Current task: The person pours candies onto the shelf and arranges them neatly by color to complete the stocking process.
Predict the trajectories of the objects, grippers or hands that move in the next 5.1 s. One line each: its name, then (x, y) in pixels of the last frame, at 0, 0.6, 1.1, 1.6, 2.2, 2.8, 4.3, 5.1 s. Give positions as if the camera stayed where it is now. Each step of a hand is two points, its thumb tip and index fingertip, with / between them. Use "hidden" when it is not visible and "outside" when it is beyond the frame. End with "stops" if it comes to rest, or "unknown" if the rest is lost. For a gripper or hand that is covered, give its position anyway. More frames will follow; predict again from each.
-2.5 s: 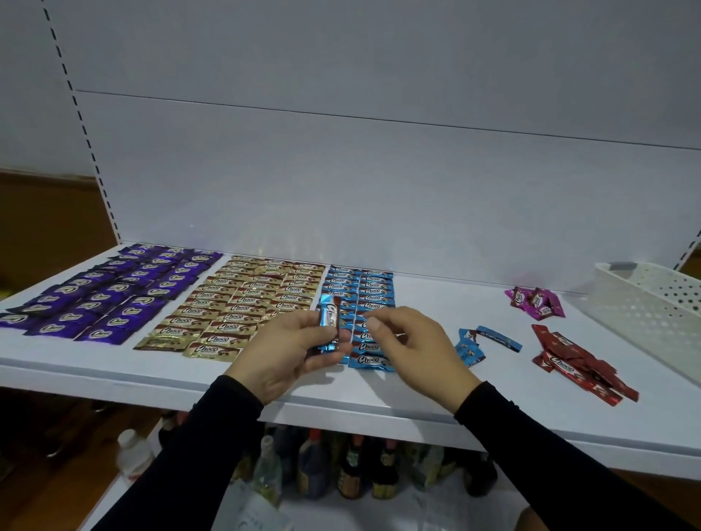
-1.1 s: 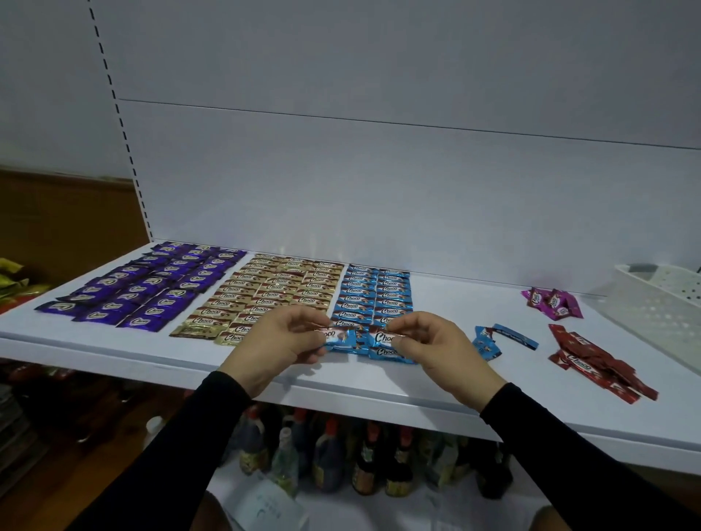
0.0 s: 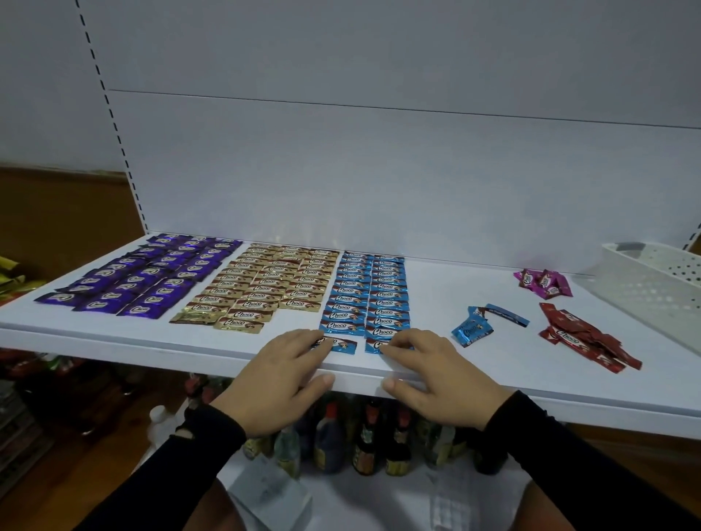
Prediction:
blue Choco candy: (507, 315) (507, 315) (507, 315) (507, 315) (500, 309) (501, 303) (460, 273) (436, 272)
bunch of blue Choco candies: (472, 327) (472, 327) (472, 327) (472, 327) (479, 323) (477, 317) (424, 270) (401, 262)
left hand: (334, 372)/(328, 348) (341, 377)/(336, 333) (340, 374)/(336, 330) (347, 362)/(338, 320) (477, 324)/(457, 309) (468, 321)/(459, 315) (436, 279)/(428, 270) (418, 268)/(406, 260)
right hand: (384, 378)/(377, 346) (385, 382)/(376, 344) (382, 379)/(378, 339) (386, 366)/(383, 330) (506, 303)/(504, 289) (496, 299)/(496, 295) (455, 267)/(453, 263) (440, 279)/(443, 266)

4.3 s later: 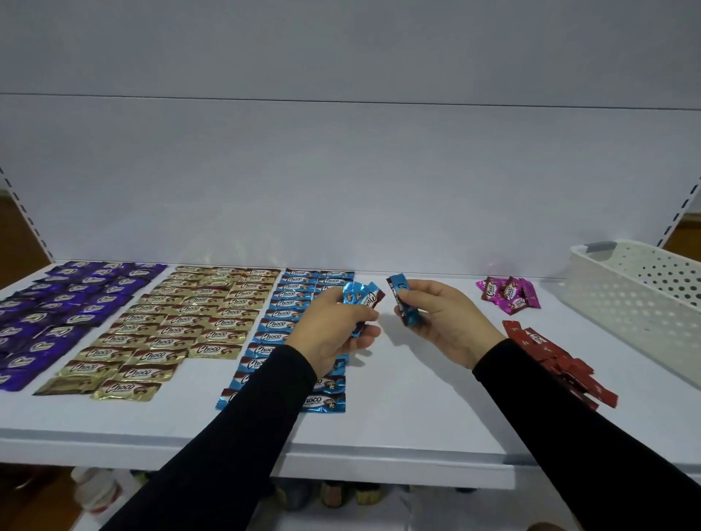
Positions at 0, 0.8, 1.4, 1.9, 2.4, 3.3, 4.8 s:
blue Choco candy: (403, 300) (373, 302) (378, 313) (372, 300) (371, 301) (365, 285) hidden
bunch of blue Choco candies: (360, 300) (334, 290) (342, 287) (337, 285) (336, 284) (282, 254) (305, 261)
left hand: (374, 311)/(367, 298) (354, 296)/(342, 286) (361, 291)/(355, 282) (358, 284)/(352, 286) (356, 292)/(346, 286) (291, 244)/(295, 248) (324, 269)/(324, 266)
right hand: (398, 293)/(397, 287) (377, 312)/(381, 294) (365, 302)/(366, 308) (375, 297)/(375, 288) (369, 315)/(371, 304) (364, 298)/(375, 308) (337, 254)/(339, 254)

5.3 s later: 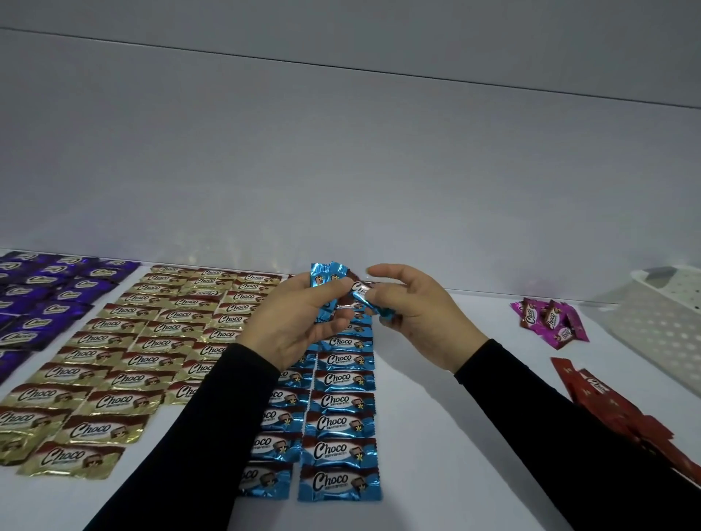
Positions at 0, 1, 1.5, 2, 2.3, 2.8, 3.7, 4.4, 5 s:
bunch of blue Choco candies: (328, 282) (308, 284) (306, 284) (310, 285) (331, 293) (330, 296) (332, 288) (327, 290) (313, 291)
blue Choco candy: (371, 299) (395, 308) (385, 301) (382, 299) hidden hidden hidden hidden (392, 300)
blue Choco candy: hidden hidden hidden hidden (344, 290) (358, 302) (367, 324) (374, 318) (398, 316)
left hand: (349, 281)/(349, 281) (318, 272)/(319, 276) (316, 270)/(317, 273) (318, 280)/(320, 279) (341, 301)/(342, 293) (346, 293)/(352, 298) (354, 300)/(355, 295) (352, 305)/(350, 299) (315, 270)/(330, 283)
right hand: (365, 291)/(365, 271) (396, 304)/(387, 307) (384, 313)/(384, 316) (380, 310)/(382, 313) (382, 297)/(374, 291) (374, 301)/(372, 296) (364, 319)/(370, 302) (366, 327)/(366, 304) (405, 314)/(398, 316)

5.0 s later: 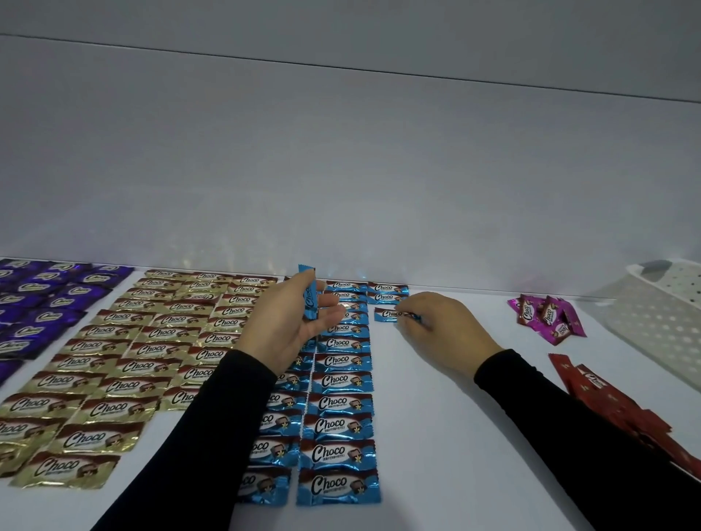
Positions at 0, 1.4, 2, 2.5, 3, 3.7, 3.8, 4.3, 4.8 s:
bunch of blue Choco candies: (309, 292) (362, 314) (392, 321) (405, 326) (396, 333) (385, 321) (385, 321) (384, 320) (394, 322)
left hand: (310, 272)/(326, 284) (369, 328)/(387, 307) (383, 310)/(380, 303) (368, 305)/(354, 285) (361, 336)/(334, 303) (350, 339)/(332, 307) (350, 339)/(332, 306) (352, 335)/(334, 302) (420, 333)/(402, 289)
right hand: (402, 314)/(395, 316) (372, 296)/(369, 300) (403, 327)/(409, 310) (410, 336)/(409, 324) (402, 332)/(393, 325) (380, 336)/(378, 328) (381, 336)/(378, 326) (380, 336)/(379, 325) (464, 327)/(461, 298)

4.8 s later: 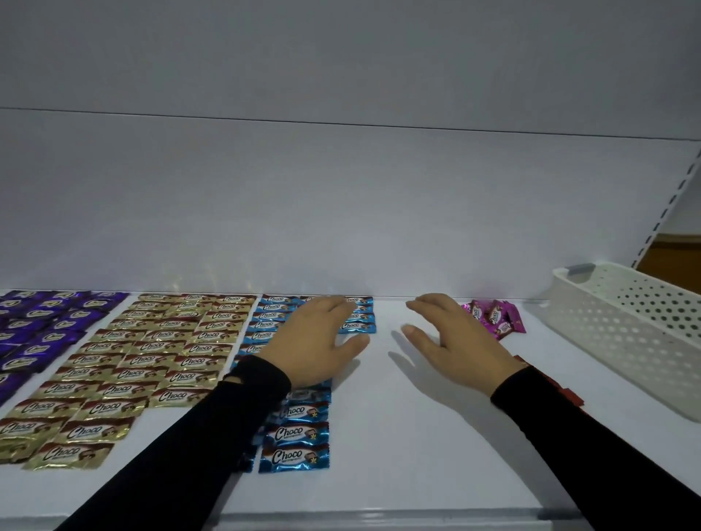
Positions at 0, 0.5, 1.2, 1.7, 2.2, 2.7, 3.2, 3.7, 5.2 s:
bunch of red Choco candies: (556, 386) (556, 386) (545, 394) (536, 397) (536, 410) (463, 375) (446, 371) (444, 376) (363, 305)
red Choco candy: hidden hidden hidden (541, 377) (540, 365) (486, 350) (460, 346) (454, 348) (366, 279)
red Choco candy: hidden hidden hidden hidden hidden (522, 388) (515, 379) (497, 355) (422, 326)
left hand: (369, 332)/(357, 297) (527, 429)/(491, 392) (540, 423)/(538, 395) (558, 412)/(516, 393) (540, 416)/(512, 382) (469, 360)/(465, 353) (449, 356)/(444, 351) (447, 358)/(440, 347) (366, 287)/(358, 287)
right hand: (407, 325)/(408, 302) (546, 386)/(545, 357) (555, 421)/(536, 376) (542, 389)/(546, 388) (544, 371)/(541, 365) (498, 358)/(498, 352) (498, 364)/(518, 375) (491, 347)/(486, 350) (423, 342)/(430, 351)

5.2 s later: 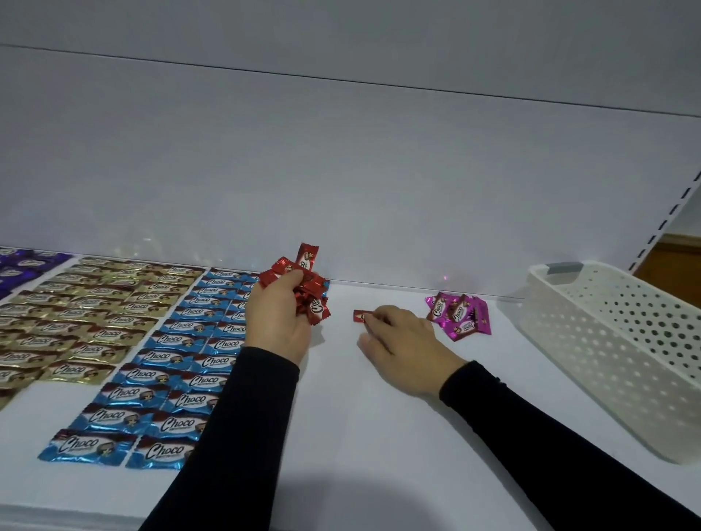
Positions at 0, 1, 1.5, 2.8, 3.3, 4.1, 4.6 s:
bunch of red Choco candies: (299, 288) (308, 303) (336, 312) (304, 306) (306, 306) (341, 324) (313, 337)
red Choco candy: (306, 259) (320, 274) (353, 293) (350, 302) (347, 296) (351, 299) (355, 300)
red Choco candy: (366, 316) (350, 286) hidden (358, 288) stops
red Choco candy: hidden hidden hidden hidden hidden (358, 295) (357, 315)
left hand: (305, 268)/(297, 268) (315, 282)/(306, 282) (342, 302)/(342, 290) (311, 289)/(301, 288) (313, 288)/(299, 285) (360, 300)/(358, 294) (330, 309)/(326, 308)
right hand: (365, 335)/(375, 345) (342, 301)/(351, 301) (359, 281)/(357, 276) (357, 315)/(357, 326) (351, 309)/(359, 321) (358, 286)/(352, 303) (372, 301)/(372, 302)

